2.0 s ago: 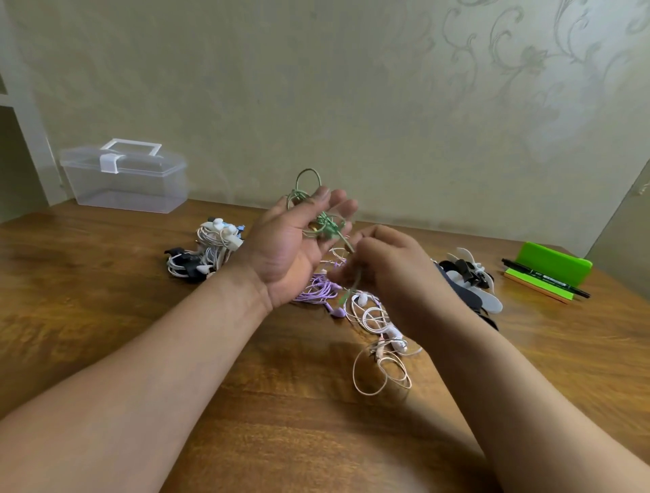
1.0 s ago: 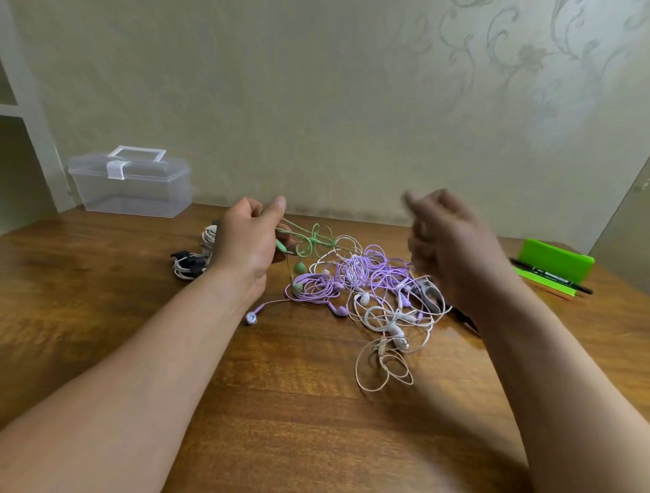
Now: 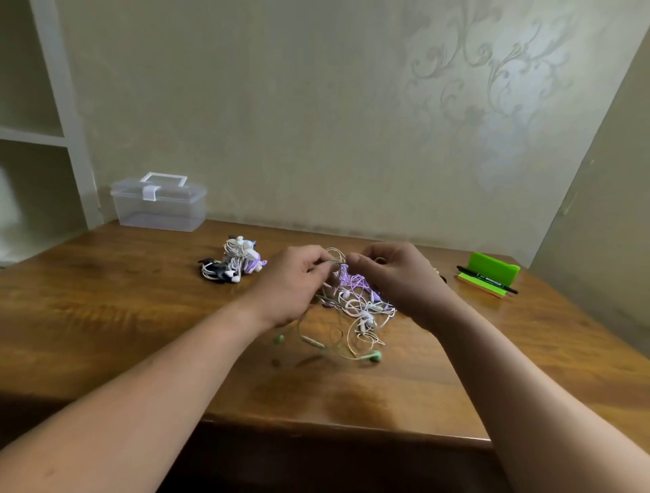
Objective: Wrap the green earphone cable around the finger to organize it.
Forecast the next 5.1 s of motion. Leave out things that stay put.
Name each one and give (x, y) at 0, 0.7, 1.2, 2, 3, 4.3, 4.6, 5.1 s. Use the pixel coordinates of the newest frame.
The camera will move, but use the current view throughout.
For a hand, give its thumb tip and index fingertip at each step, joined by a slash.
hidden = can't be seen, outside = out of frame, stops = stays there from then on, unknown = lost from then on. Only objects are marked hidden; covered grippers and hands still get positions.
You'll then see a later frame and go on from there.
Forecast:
green earphones: (327, 315) (292, 284) (314, 275) (316, 346) (296, 320) (346, 304) (353, 293) (359, 304)
left hand: (330, 263)/(336, 272) (252, 238)/(263, 240) (288, 216)/(298, 219) (340, 258)/(343, 238) (340, 273)/(342, 284) (343, 283)/(343, 285) (347, 275)/(348, 278) (351, 282)/(356, 292)
right hand: (347, 254)/(354, 275) (415, 294)/(405, 308) (318, 287)/(323, 299) (366, 246)/(354, 259) (341, 268)/(341, 298) (358, 272)/(358, 288) (365, 265)/(369, 289) (356, 275)/(356, 291)

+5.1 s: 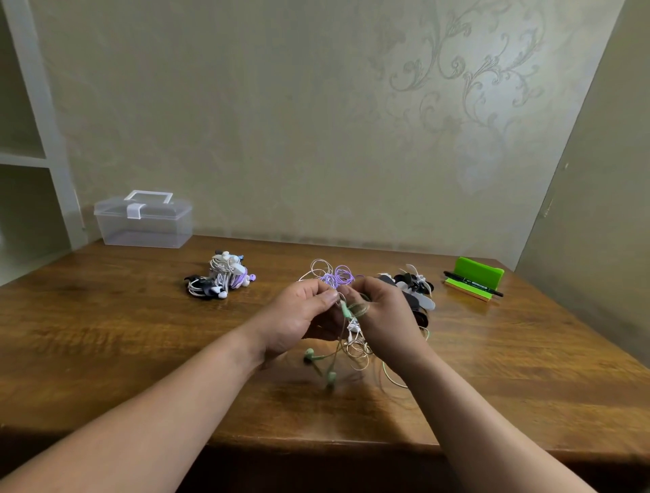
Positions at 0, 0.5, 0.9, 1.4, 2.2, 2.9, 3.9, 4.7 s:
green earphones: (344, 315) (342, 293) (328, 287) (312, 300) (325, 321) (305, 331) (322, 326) (333, 317)
left hand: (335, 294)/(341, 303) (309, 286)/(313, 294) (289, 284)/(283, 293) (316, 279)/(317, 287) (318, 299)/(316, 309) (313, 295)/(313, 295) (323, 295)/(318, 289) (315, 311)/(318, 310)
right hand: (341, 286)/(341, 302) (390, 279)/(391, 296) (393, 266)/(389, 278) (322, 296)/(329, 308) (337, 289)/(340, 304) (329, 289)/(334, 301) (333, 295)/(332, 300) (359, 280)/(360, 283)

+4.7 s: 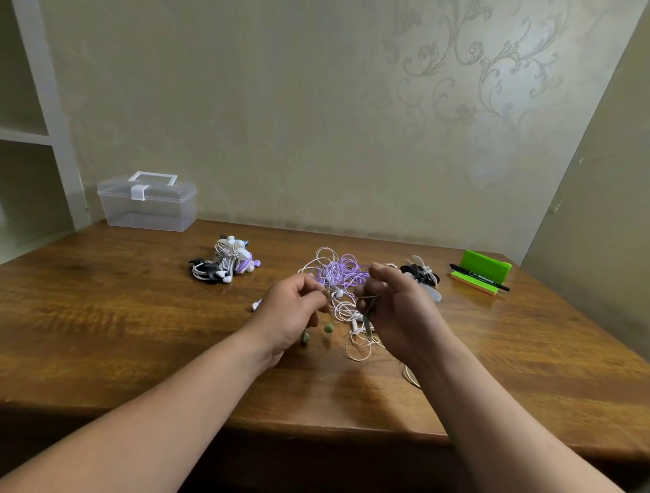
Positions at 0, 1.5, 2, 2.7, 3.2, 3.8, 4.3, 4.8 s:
green earphones: (340, 305) (398, 327) (391, 328) (401, 335) (403, 338) (399, 323) (334, 253) (348, 282)
left hand: (322, 299)/(324, 298) (317, 315)/(326, 301) (359, 270)/(377, 287) (311, 269)/(299, 289) (330, 295)/(328, 315) (341, 282)/(362, 264) (329, 261)/(337, 235) (345, 289)/(361, 284)
right hand: (367, 269)/(369, 272) (394, 267)/(390, 258) (354, 253)/(344, 266) (373, 263)/(374, 288) (351, 259)/(355, 281) (357, 249)/(355, 257) (341, 264)/(343, 276) (355, 263)/(358, 263)

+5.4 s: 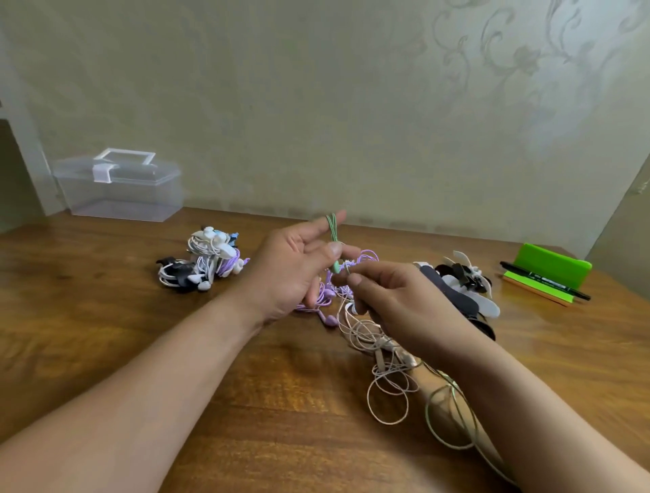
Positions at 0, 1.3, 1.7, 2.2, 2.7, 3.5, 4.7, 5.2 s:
green earphones: (334, 239) (338, 241) (357, 270) (363, 253) (324, 236) (360, 282) (358, 279) (331, 222)
left hand: (334, 246)/(343, 212) (343, 257)/(349, 223) (350, 291)/(372, 285) (360, 268)/(393, 245) (326, 247)/(332, 220) (358, 293)/(378, 297) (360, 304)/(369, 299) (334, 233)/(345, 205)
right hand: (352, 275)/(338, 289) (351, 277)/(358, 301) (369, 264)/(377, 278) (371, 267)/(366, 276) (341, 283)/(344, 299) (373, 267)/(378, 273) (378, 260)/(385, 269) (357, 270)/(344, 281)

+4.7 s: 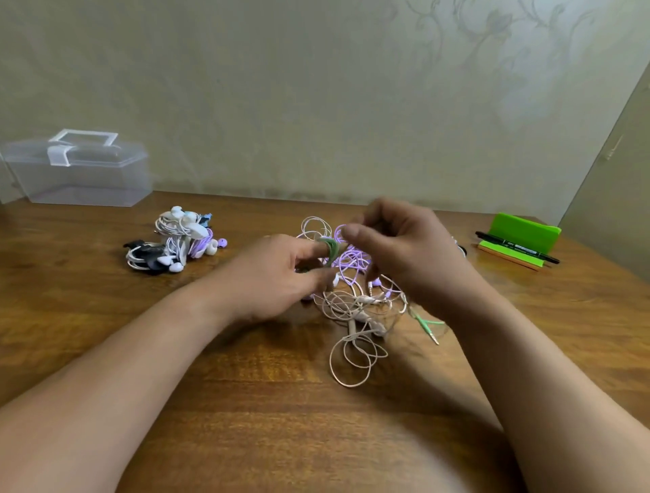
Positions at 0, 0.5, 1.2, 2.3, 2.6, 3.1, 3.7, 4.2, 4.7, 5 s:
green earphones: (331, 250) (301, 192) (341, 264) (360, 273) (327, 210) (307, 204) (326, 245) (330, 247) (317, 231) (323, 236)
black cable organizer strap: (435, 271) (435, 271) (435, 271) (435, 271) (435, 271) (435, 271) (435, 271) (435, 271) (435, 271) (425, 253)
left hand: (334, 275)/(344, 270) (304, 203)/(315, 175) (336, 281)/(352, 285) (350, 284)/(381, 290) (321, 217)/(341, 192) (312, 219)/(318, 193) (327, 257)/(338, 268) (332, 253)/(354, 262) (309, 227)/(322, 243) (320, 235)/(332, 254)
right hand: (350, 229)/(357, 239) (330, 241)/(317, 253) (359, 228)/(358, 227) (360, 220)/(358, 223) (337, 238)/(322, 248) (323, 251)/(333, 252) (345, 240)/(342, 237) (343, 230)/(324, 232) (428, 228)/(418, 234) (429, 259)/(427, 248)

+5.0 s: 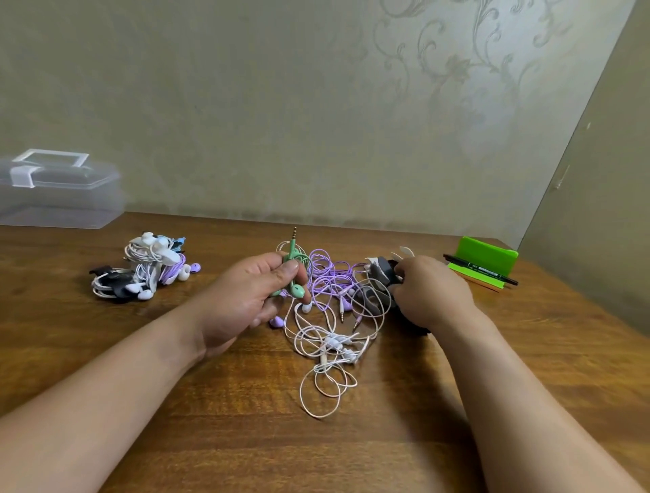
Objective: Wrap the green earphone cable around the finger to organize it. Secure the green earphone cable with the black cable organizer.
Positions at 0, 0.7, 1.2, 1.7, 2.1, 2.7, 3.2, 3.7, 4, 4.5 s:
green earphones: (296, 264) (283, 254) (275, 253) (279, 251) (293, 249) (322, 269) (282, 248) (287, 281) (292, 289) (288, 274)
black cable organizer strap: (392, 280) (350, 257) (325, 269) (326, 278) (315, 279) (319, 269) (288, 256) (309, 272) (308, 280) (312, 275)
left hand: (292, 263)/(304, 281) (278, 249)/(287, 264) (267, 248)/(275, 264) (276, 245)/(281, 267) (295, 254)/(309, 269) (340, 300)/(314, 293) (314, 270)/(318, 269) (302, 277)/(319, 282) (297, 264)/(324, 282) (289, 242)/(307, 275)
right hand: (398, 283)/(397, 272) (342, 261)/(356, 238) (322, 256)/(319, 273) (314, 261)/(308, 268) (319, 237)/(302, 268) (335, 231)/(315, 233) (311, 293)/(309, 242) (307, 258)/(308, 258) (314, 257)/(310, 270) (318, 250)/(308, 262)

